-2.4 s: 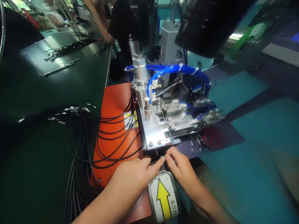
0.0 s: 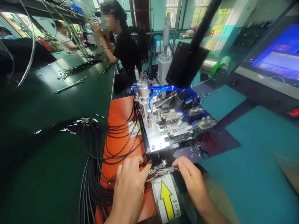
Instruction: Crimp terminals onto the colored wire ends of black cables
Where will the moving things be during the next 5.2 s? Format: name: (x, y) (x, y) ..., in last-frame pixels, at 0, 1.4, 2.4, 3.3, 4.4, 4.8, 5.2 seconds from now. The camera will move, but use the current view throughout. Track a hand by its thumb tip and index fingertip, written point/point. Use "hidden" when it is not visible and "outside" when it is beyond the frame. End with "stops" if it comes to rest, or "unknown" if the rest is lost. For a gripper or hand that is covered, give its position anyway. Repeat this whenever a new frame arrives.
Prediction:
bunch of black cables with colored wire ends: (150, 176) (149, 190) (151, 190) (143, 184) (152, 190) (150, 178) (152, 173)
black cable with colored wire ends: hidden hidden (161, 182) (155, 176) (160, 180) (159, 167) (158, 165)
left hand: (140, 172)/(150, 164) (158, 183)/(167, 175) (161, 187)/(171, 181) (156, 177)/(160, 178) (155, 182)/(159, 190) (154, 177)/(155, 179) (149, 174)/(157, 176)
right hand: (179, 162)/(174, 169) (170, 179)/(167, 185) (169, 180)/(164, 186) (163, 185)/(159, 190) (166, 177)/(164, 186) (172, 161)/(169, 167) (172, 161)/(168, 166)

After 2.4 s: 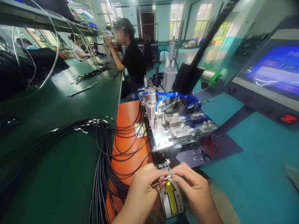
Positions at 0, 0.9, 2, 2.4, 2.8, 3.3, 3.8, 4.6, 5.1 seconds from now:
bunch of black cables with colored wire ends: (157, 182) (150, 177) (158, 183) (156, 173) (157, 169) (165, 175) (164, 173) (159, 182) (157, 174)
black cable with colored wire ends: (166, 176) (161, 170) (165, 174) (164, 164) (163, 162) (163, 163) (163, 162) (159, 165) (160, 164)
left hand: (166, 180)/(175, 175) (162, 171)/(165, 173) (160, 176)/(164, 183) (159, 173)/(161, 174) (155, 170)/(162, 172) (150, 167)/(168, 162) (152, 165)/(169, 160) (142, 175)/(161, 164) (145, 172)/(156, 165)
right hand: (173, 174)/(169, 179) (168, 178)/(164, 183) (171, 171)/(169, 180) (175, 159)/(173, 165) (175, 160)/(172, 165) (173, 158)/(172, 165) (173, 159)/(172, 164) (170, 159)/(174, 165) (170, 157)/(174, 165)

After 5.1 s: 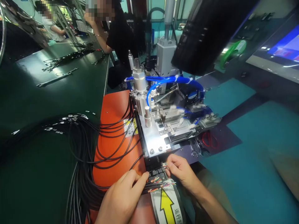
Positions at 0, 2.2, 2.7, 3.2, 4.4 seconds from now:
bunch of black cables with colored wire ends: (149, 186) hidden (151, 194) (147, 186) (146, 189)
black cable with colored wire ends: hidden hidden (166, 188) (161, 177) (160, 179)

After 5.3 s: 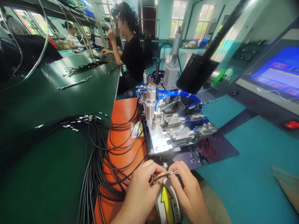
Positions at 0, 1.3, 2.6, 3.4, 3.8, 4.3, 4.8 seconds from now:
bunch of black cables with colored wire ends: (153, 181) (162, 180) (153, 179) (150, 178) (147, 187) (156, 203) (152, 197)
black cable with colored wire ends: (164, 175) (160, 167) (160, 167) hidden hidden hidden hidden
black cable with colored wire ends: hidden (172, 179) (169, 177) (168, 176) (165, 174) (164, 185) (163, 183)
left hand: (161, 178)/(166, 181) (147, 175)/(165, 165) (149, 172)/(157, 172) (147, 171)/(154, 166) (140, 177)/(155, 161) (166, 193)/(172, 188) (163, 187)/(164, 191)
right hand: (172, 173)/(169, 181) (170, 161)/(170, 168) (168, 159)/(172, 169) (180, 160)/(180, 172) (181, 175)/(180, 182) (170, 183)/(168, 193) (170, 180)/(166, 187)

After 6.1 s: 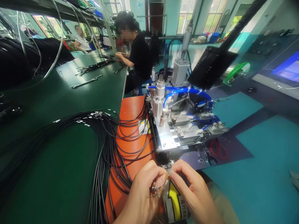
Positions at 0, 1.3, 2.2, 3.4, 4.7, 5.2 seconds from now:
bunch of black cables with colored wire ends: (154, 190) (160, 177) (169, 173) (158, 178) hidden hidden
black cable with colored wire ends: (167, 174) (168, 167) (167, 162) (164, 164) hidden hidden
left hand: (167, 177)/(163, 191) (153, 180)/(162, 179) (160, 162)/(173, 161) (148, 168)/(158, 166) unknown
right hand: (172, 171)/(171, 179) (180, 162)/(177, 166) (177, 157)/(179, 166) (175, 159)/(178, 165) unknown

